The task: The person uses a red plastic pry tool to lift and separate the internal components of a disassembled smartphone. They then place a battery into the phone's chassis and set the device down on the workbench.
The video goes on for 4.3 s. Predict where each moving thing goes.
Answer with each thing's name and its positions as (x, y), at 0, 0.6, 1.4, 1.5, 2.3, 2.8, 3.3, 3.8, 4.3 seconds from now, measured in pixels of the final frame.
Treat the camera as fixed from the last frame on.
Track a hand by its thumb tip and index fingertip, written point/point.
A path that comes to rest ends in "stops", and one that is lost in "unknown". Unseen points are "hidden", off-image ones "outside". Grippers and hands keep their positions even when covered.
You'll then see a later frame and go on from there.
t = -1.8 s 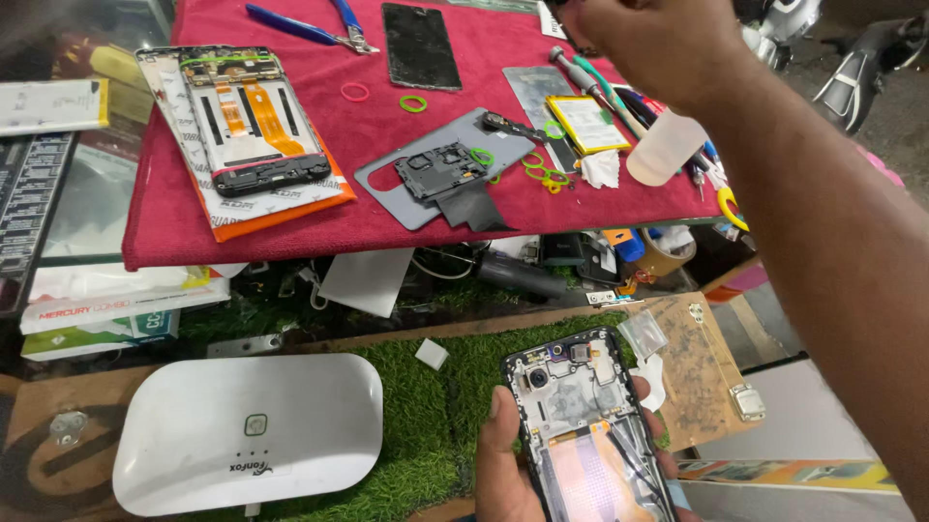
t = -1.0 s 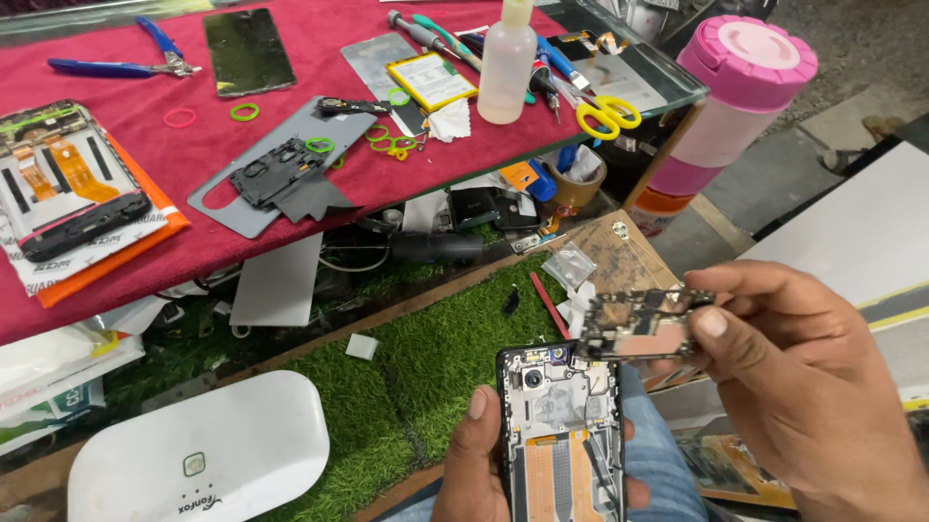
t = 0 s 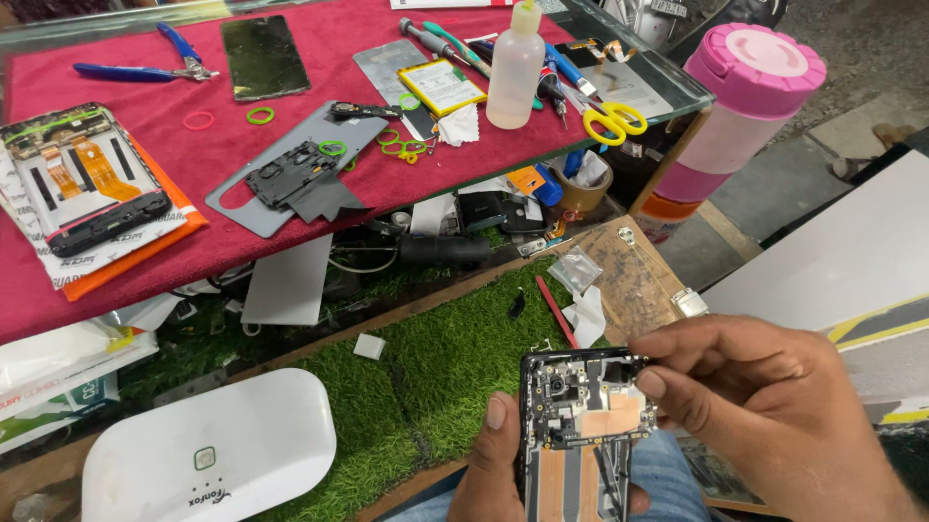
phone motherboard with copper shield: (592, 402) (601, 406) (647, 354) (640, 347) (606, 403) (595, 399) (589, 399) (585, 397) (577, 395)
left hand: (487, 388)/(596, 386) (520, 400)/(585, 375) (517, 394)/(543, 400) (521, 393)/(563, 404) (531, 401)/(571, 388) (528, 403)/(580, 382) (569, 434)/(575, 374) (568, 443)/(583, 377) (557, 447)/(571, 374)
right hand: (655, 385)/(650, 354) (663, 387)/(652, 354) (712, 354)/(702, 328) (714, 348)/(702, 322) (652, 375)/(645, 355) (638, 376)/(629, 350) (636, 386)/(633, 364) (640, 395)/(644, 375) (646, 435)/(622, 377)

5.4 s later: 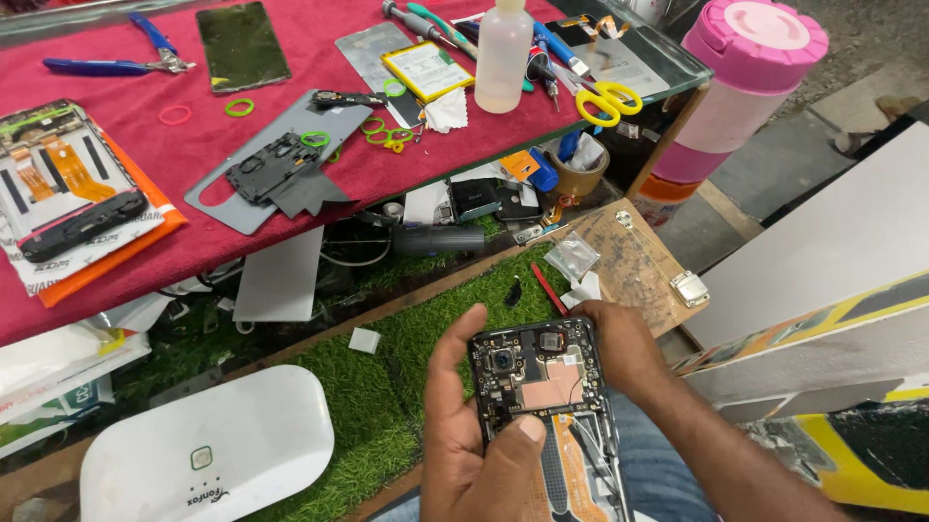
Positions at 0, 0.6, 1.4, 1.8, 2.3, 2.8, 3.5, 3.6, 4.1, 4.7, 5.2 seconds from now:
opened black smartphone chassis: (549, 431) (537, 426) (519, 423) (524, 423) (527, 428) (565, 436) (591, 453) (591, 453) (602, 456) (601, 457) (604, 449)
phone motherboard with copper shield: (537, 374) (513, 361) (495, 354) (498, 355) (506, 361) (558, 390) (588, 413) (591, 416) (604, 435) (590, 420) (596, 410)
red tweezers (pry tool): (550, 291) (678, 288) (688, 388) (692, 399) (675, 401) (649, 345) (677, 349) (683, 350) (727, 413) (704, 375) (729, 377)
small white wiping cloth: (584, 290) (596, 349) hidden hidden hidden (547, 346) stops
left hand: (532, 418)/(471, 312) (513, 406)/(454, 309) (493, 403)/(439, 305) (494, 406)/(442, 306) (503, 407)/(450, 312) (549, 410)/(510, 333) (558, 428)/(569, 389) (543, 418)/(564, 385) (543, 417)/(556, 409) (545, 429)/(545, 399) (582, 442)/(553, 373)
right hand: (575, 330)/(568, 316) (631, 312)/(627, 303) (678, 390)/(690, 374) (659, 399)/(666, 395) (659, 405)/(666, 388) (613, 388)/(605, 362) (621, 402)/(634, 393) (628, 402)/(645, 391) (654, 436)/(674, 431) (643, 411)/(632, 394) (647, 409)/(645, 392)

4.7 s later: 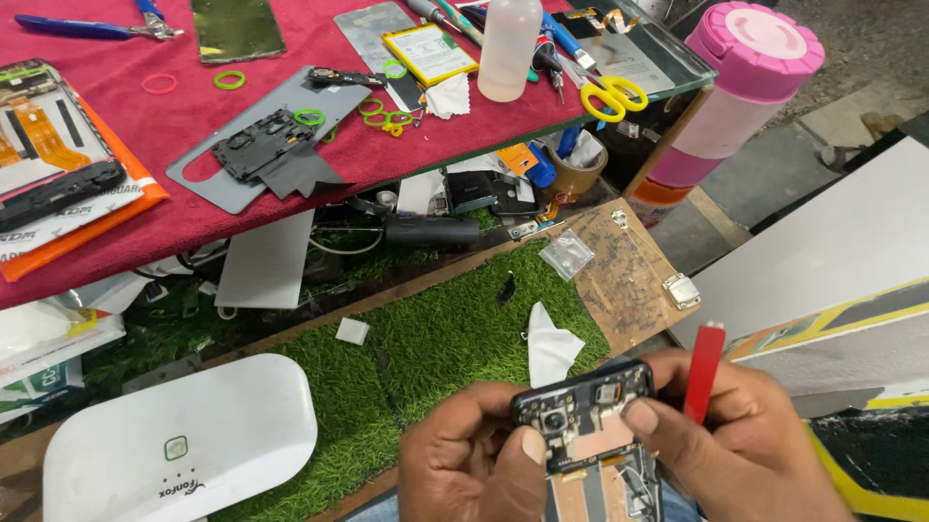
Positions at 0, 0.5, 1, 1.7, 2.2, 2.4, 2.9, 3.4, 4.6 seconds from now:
opened black smartphone chassis: (595, 457) (599, 449) (608, 448) (606, 455) (582, 458) (572, 458) (531, 429) (527, 428) (530, 453)
phone motherboard with copper shield: (585, 419) (591, 410) (601, 407) (597, 417) (575, 421) (567, 422) (501, 376) (493, 377) (508, 407)
red tweezers (pry tool): (703, 377) (727, 380) (737, 374) (740, 392) (715, 397) (699, 395) (735, 365) (745, 420) (725, 417)
left hand: (540, 427)/(541, 397) (578, 441)/(550, 371) (583, 453)/(550, 363) (580, 460)/(571, 391) (599, 459)/(570, 401) (593, 453)/(561, 408) (519, 413)/(501, 346) (516, 415)/(485, 347) (420, 390)/(534, 343)
right hand: (639, 412)/(628, 394) (642, 410)/(641, 393) (652, 409)/(647, 388) (650, 422)/(646, 394) (631, 427)/(630, 400) (625, 428)/(619, 403) (769, 309)/(698, 334) (672, 430)/(695, 404) (648, 450)/(659, 427)

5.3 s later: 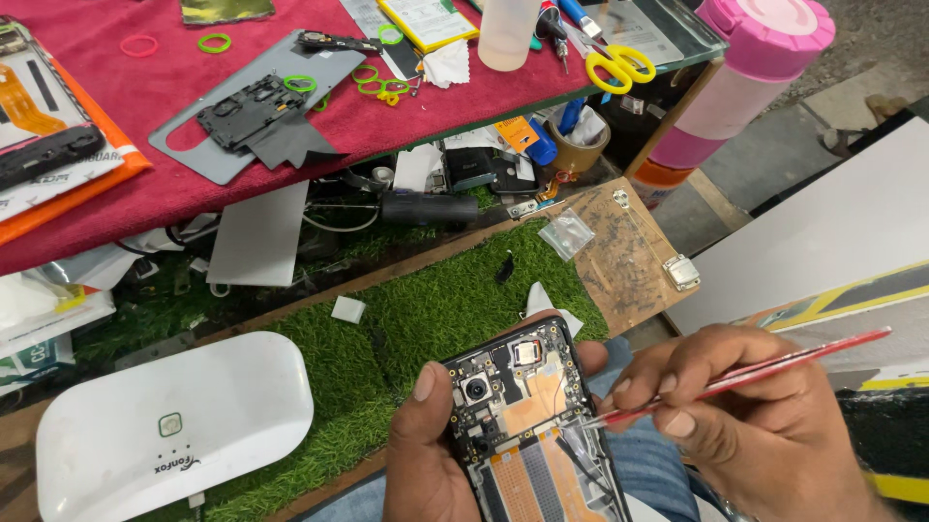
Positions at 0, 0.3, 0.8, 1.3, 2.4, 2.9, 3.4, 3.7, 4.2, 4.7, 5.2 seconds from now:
opened black smartphone chassis: (533, 432) (542, 437) (534, 434) (529, 431) (496, 431) (497, 435) (500, 435) (502, 438) (500, 434) (495, 430) (503, 434)
phone motherboard with copper shield: (512, 386) (521, 392) (515, 387) (511, 385) (463, 400) stops
red tweezers (pry tool): (740, 377) (742, 391) (751, 374) (740, 398) (694, 472) (675, 474) (669, 474) (667, 479) (633, 460) (619, 462) (714, 452)
left hand: (428, 367)/(539, 333) (431, 366)/(550, 341) (431, 362)/(538, 329) (425, 370)/(532, 325) (372, 407)/(475, 313) (382, 406)/(482, 311) (379, 411)/(485, 314) (379, 409)/(488, 316) (369, 413)/(479, 317) (366, 411)/(471, 315) (370, 420)/(473, 323)
right hand: (671, 415)/(675, 393) (662, 435)/(666, 414) (683, 401)/(684, 390) (658, 407)/(664, 397) (629, 438)/(656, 431) (618, 452)/(643, 447) (617, 452)/(643, 453) (615, 456)/(645, 455) (627, 466)/(662, 456) (624, 469)/(635, 463) (642, 416)/(632, 410)

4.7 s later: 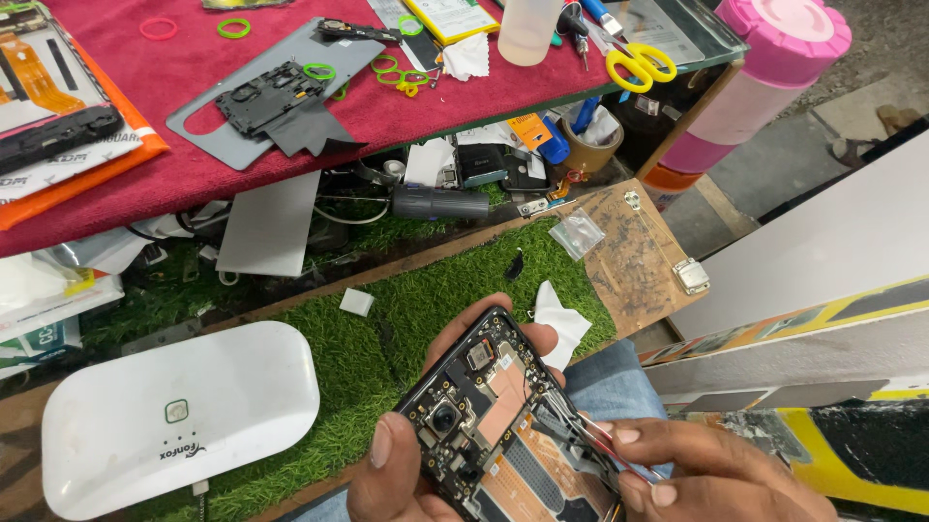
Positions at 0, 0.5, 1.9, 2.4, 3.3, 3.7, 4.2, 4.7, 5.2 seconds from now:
opened black smartphone chassis: (512, 428) (520, 433) (536, 443) (540, 443) (553, 436) (555, 430) (553, 435) (532, 422) (515, 412)
phone motherboard with copper shield: (478, 399) (481, 402) (523, 421) (532, 423) (523, 389) (533, 379) (539, 385) (522, 349) (513, 340)
red tweezers (pry tool): (631, 464) (734, 458) (685, 476) (675, 481) (757, 466) (789, 434) (762, 412) (702, 366) (682, 352)
left hand: (384, 405)/(486, 310) (390, 414)/(488, 318) (551, 385)/(536, 327) (557, 380)/(539, 327) (530, 411)/(505, 332) (568, 395)/(505, 339) (567, 402)/(513, 333) (553, 358)/(514, 319) (537, 351)/(513, 316)
right hand: (636, 471)/(648, 465) (659, 418)/(649, 412) (607, 439)/(608, 415) (592, 444)/(608, 417) (688, 448)/(714, 433) (685, 448)/(696, 418) (669, 436)/(678, 415) (630, 386)/(635, 365) (613, 366)/(618, 354)

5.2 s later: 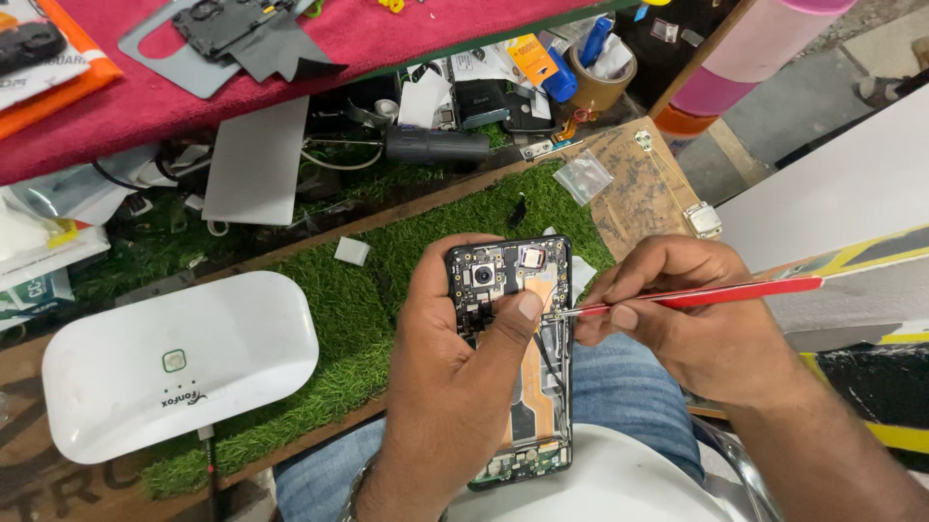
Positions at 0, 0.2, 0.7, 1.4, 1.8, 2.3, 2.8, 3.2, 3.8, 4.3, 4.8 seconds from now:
opened black smartphone chassis: (511, 360) (512, 356) (504, 358) (508, 363) (512, 363) (514, 363) (519, 367) (532, 371) (543, 371) stops
phone motherboard with copper shield: (509, 284) (508, 283) (502, 291) (506, 293) (508, 291) (511, 293) (518, 298) (532, 316) (540, 322) (546, 326) (547, 333)
red tweezers (pry tool): (694, 297) (703, 302) (708, 318) (715, 322) (711, 320) (713, 322) (714, 327) (742, 374) (753, 386) (763, 383) (760, 408)
left hand: (535, 294)/(510, 259) (530, 294)/(499, 250) (547, 336)/(490, 245) (545, 344)/(491, 245) (545, 339)/(493, 247) (548, 344)/(495, 248) (559, 340)/(505, 250) (574, 342)/(517, 261) (586, 347)/(520, 273) (585, 359)/(525, 273) (593, 364)/(519, 290)
right hand: (617, 314)/(624, 301) (625, 312)/(633, 303) (635, 322)/(641, 311) (640, 335)/(643, 324) (640, 333)/(645, 319) (640, 338)/(645, 324) (644, 342)/(647, 325) (674, 379)/(687, 362) (692, 390)/(704, 370) (703, 386)/(722, 374) (699, 406)/(723, 395)

